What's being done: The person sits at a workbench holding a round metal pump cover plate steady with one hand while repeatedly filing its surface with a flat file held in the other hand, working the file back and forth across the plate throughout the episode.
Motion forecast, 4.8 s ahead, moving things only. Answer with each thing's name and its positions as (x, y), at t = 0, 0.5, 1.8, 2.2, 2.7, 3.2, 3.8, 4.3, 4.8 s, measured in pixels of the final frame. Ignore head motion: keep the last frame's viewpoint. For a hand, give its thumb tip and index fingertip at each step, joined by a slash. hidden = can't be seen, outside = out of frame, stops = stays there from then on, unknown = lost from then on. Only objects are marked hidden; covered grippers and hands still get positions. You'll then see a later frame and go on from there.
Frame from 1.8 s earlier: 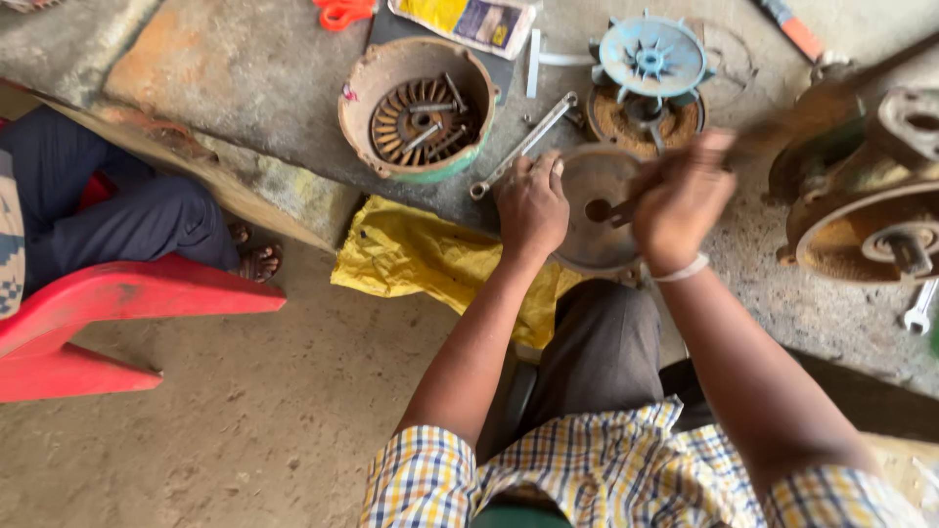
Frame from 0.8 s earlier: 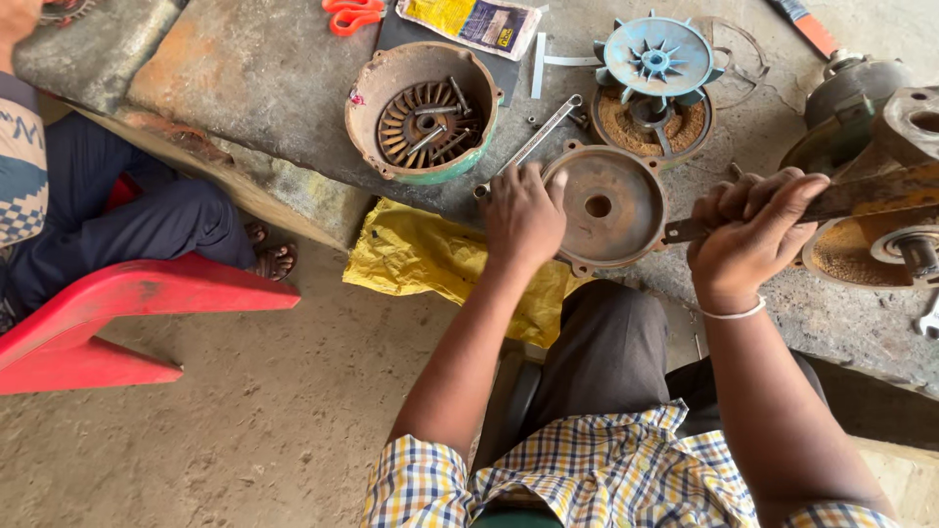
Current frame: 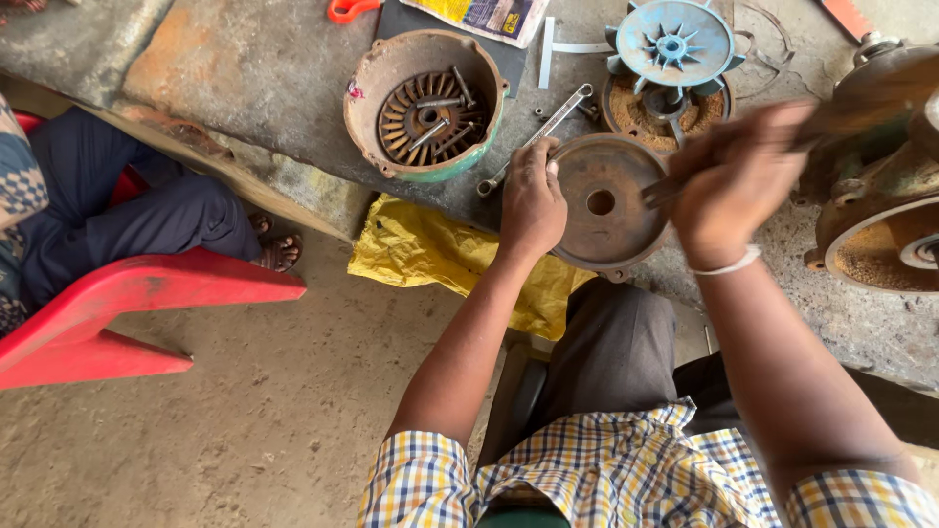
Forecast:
round metal pump cover plate: (602, 201) (601, 197) (605, 196) (606, 195) (605, 195) (593, 189) (552, 191) (594, 203) (596, 202)
long rusty flat metal file: (822, 125) (803, 105) (812, 106) (805, 104) (801, 102) (831, 74) (668, 103) (778, 123) (730, 117)
left hand: (552, 164)/(555, 140) (551, 162)/(555, 138) (558, 157)/(561, 133) (559, 157)/(562, 134) (559, 154)/(561, 132) (547, 164)/(545, 143) (525, 138)/(516, 122) (544, 160)/(546, 137) (546, 161)/(550, 138)
right hand: (792, 105)/(727, 154) (764, 105)/(709, 150) (754, 79)/(701, 137) (763, 111)/(704, 145) (727, 111)/(679, 148) (651, 144)/(660, 127) (586, 161)/(597, 134) (738, 118)/(693, 163) (701, 128)/(673, 165)

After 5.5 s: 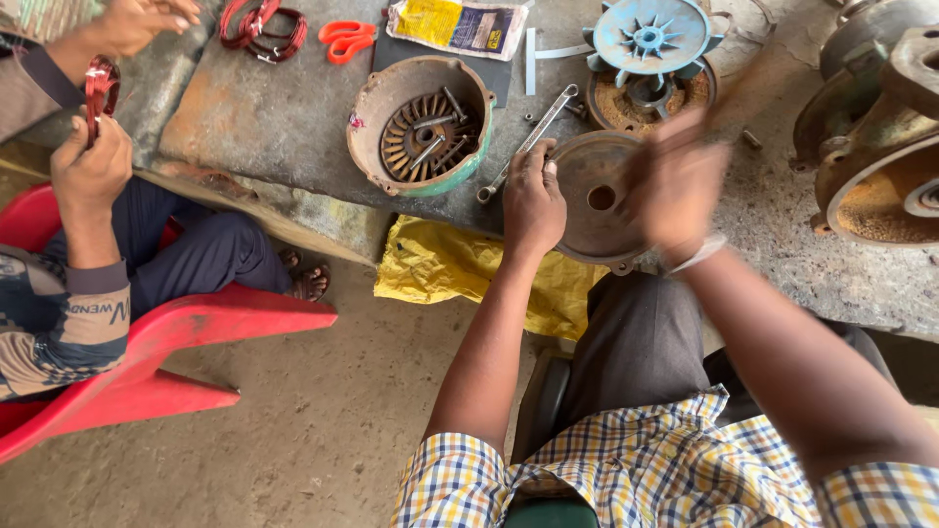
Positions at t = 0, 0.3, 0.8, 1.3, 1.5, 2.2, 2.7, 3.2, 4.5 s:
round metal pump cover plate: (602, 197) (598, 197) (590, 196) (604, 202) (604, 202) (561, 195) (556, 164) (535, 179) (622, 229)
long rusty flat metal file: (722, 114) (698, 92) (671, 90) (849, 99) (875, 269) (728, 335) (725, 324) (728, 333) (840, 246)
left hand: (551, 162)/(551, 139) (549, 164)/(551, 142) (551, 161)/(552, 139) (541, 124)/(541, 108) (522, 168)/(512, 148) (525, 216)/(517, 212) (533, 193)/(530, 150) (491, 151)/(478, 142) (579, 169)/(591, 159)
right hand: (684, 97)/(665, 151) (693, 97)/(660, 147) (666, 82)/(638, 141) (803, 146)/(763, 178) (844, 284)/(817, 307) (727, 353)/(711, 354) (729, 353)/(705, 351) (729, 357)/(704, 348) (763, 223)/(745, 251)

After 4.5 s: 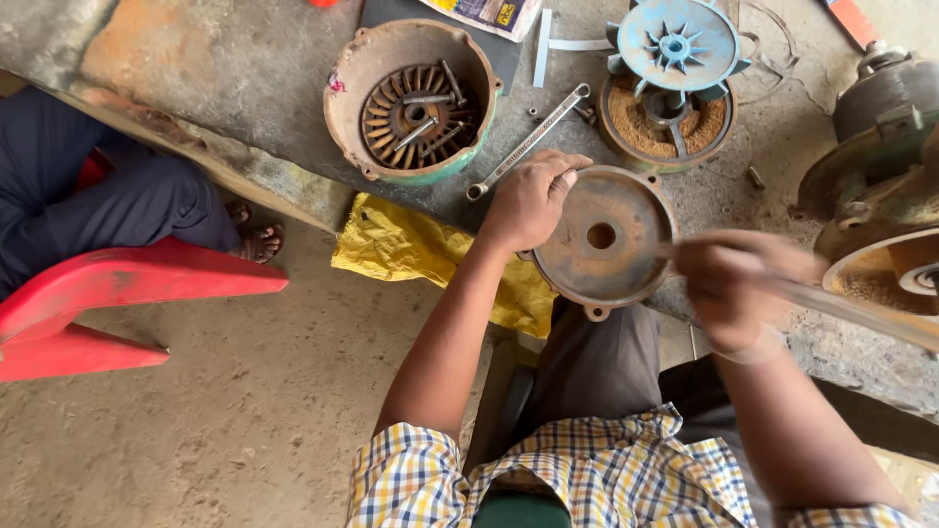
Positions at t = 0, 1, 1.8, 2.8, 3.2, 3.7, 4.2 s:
long rusty flat metal file: (822, 299) (813, 265) (823, 331) (852, 312) (835, 322) (816, 239) (821, 173)
left hand: (570, 169)/(583, 159) (572, 169)/(585, 160) (569, 167)/(586, 157) (572, 171)/(588, 163) (568, 169)/(584, 159) (567, 163)/(581, 153) (549, 164)/(534, 166)
right hand: (754, 265)/(727, 287) (719, 243)/(705, 270) (698, 274)/(697, 279) (737, 255)/(728, 285) (711, 248)/(691, 251) (744, 217)/(722, 240) (846, 165)/(759, 203)

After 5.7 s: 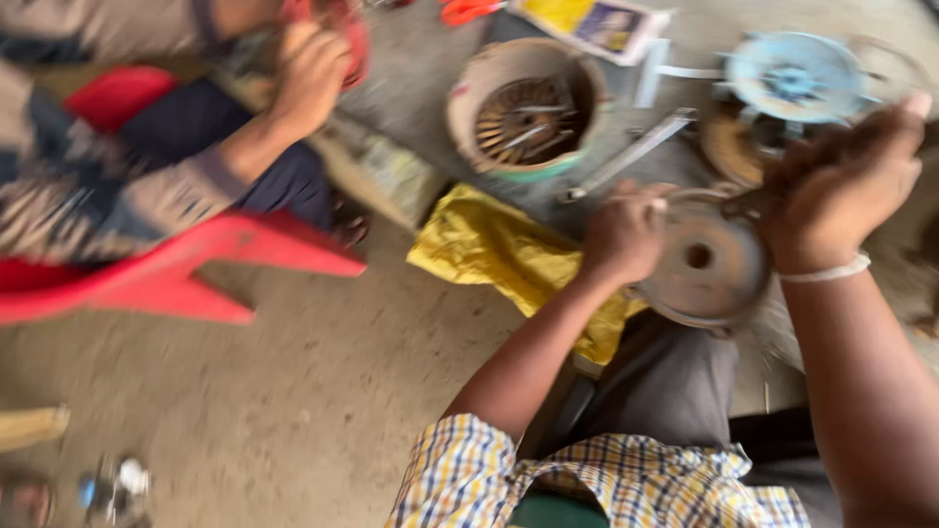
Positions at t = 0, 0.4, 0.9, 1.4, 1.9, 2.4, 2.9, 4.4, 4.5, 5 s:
long rusty flat metal file: (836, 164) (887, 268) (892, 293) (888, 322) (901, 333) (927, 321) outside outside outside outside
right hand: (880, 112)/(813, 156) (927, 223)/(878, 257) (925, 328)/(862, 292) (917, 353)/(848, 309) (916, 362)/(838, 321) (875, 333)/(845, 306) (925, 319)/(904, 304) outside/(873, 328) outside/(873, 320) (878, 255)/(827, 292)

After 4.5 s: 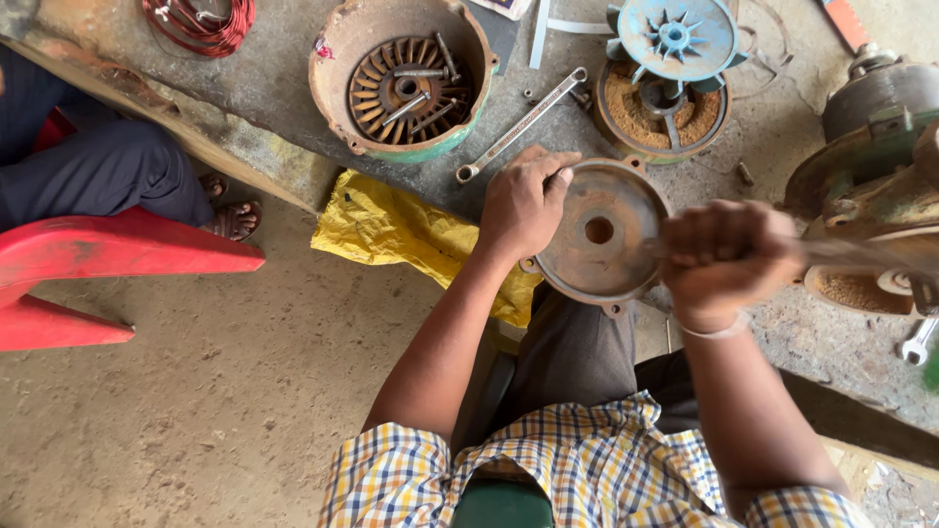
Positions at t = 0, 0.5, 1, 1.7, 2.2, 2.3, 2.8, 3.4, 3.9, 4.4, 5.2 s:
round metal pump cover plate: (600, 230) (595, 229) (600, 228) (600, 226) (600, 223) (605, 220) (618, 197) stops
long rusty flat metal file: (822, 252) (820, 221) (846, 194) (844, 160) (852, 162) (812, 166) (729, 184) (699, 170) stops
left hand: (567, 168)/(575, 156) (563, 170)/(571, 158) (566, 167)/(574, 154) (565, 168)/(572, 154) (565, 167)/(573, 153) (570, 167)/(576, 151) (579, 145)/(586, 129) stops
right hand: (819, 232)/(751, 268) (754, 210)/(713, 246) (732, 181)/(731, 224) (740, 161)/(731, 209) (804, 152)/(748, 187) (822, 164)/(761, 201) (723, 239)/(731, 220) (709, 244)/(715, 216) (687, 261)/(700, 251) (677, 287)/(693, 270) (708, 243)/(713, 226)

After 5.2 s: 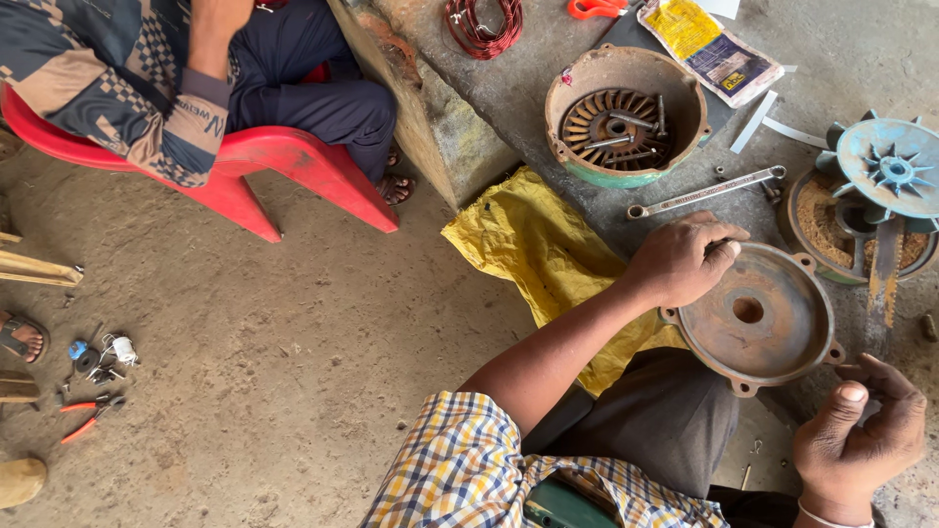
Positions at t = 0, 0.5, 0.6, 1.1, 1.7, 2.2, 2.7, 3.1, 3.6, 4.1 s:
left hand: (736, 246)/(744, 234) (735, 245)/(743, 234) (735, 245)/(743, 234) (736, 246)/(744, 236) (737, 244)/(744, 234) (737, 245)/(745, 234) (737, 246)/(746, 236) (735, 247)/(743, 237) (583, 358)/(587, 336) (457, 479)/(453, 471)
right hand: (848, 396)/(859, 383) (847, 395)/(856, 384) (846, 399)/(856, 385) (848, 399)/(855, 385) (849, 393)/(853, 381) (848, 397)/(856, 382) (850, 396)/(856, 384) (849, 394)/(857, 381) (809, 395)/(822, 383) (781, 436)/(787, 410)

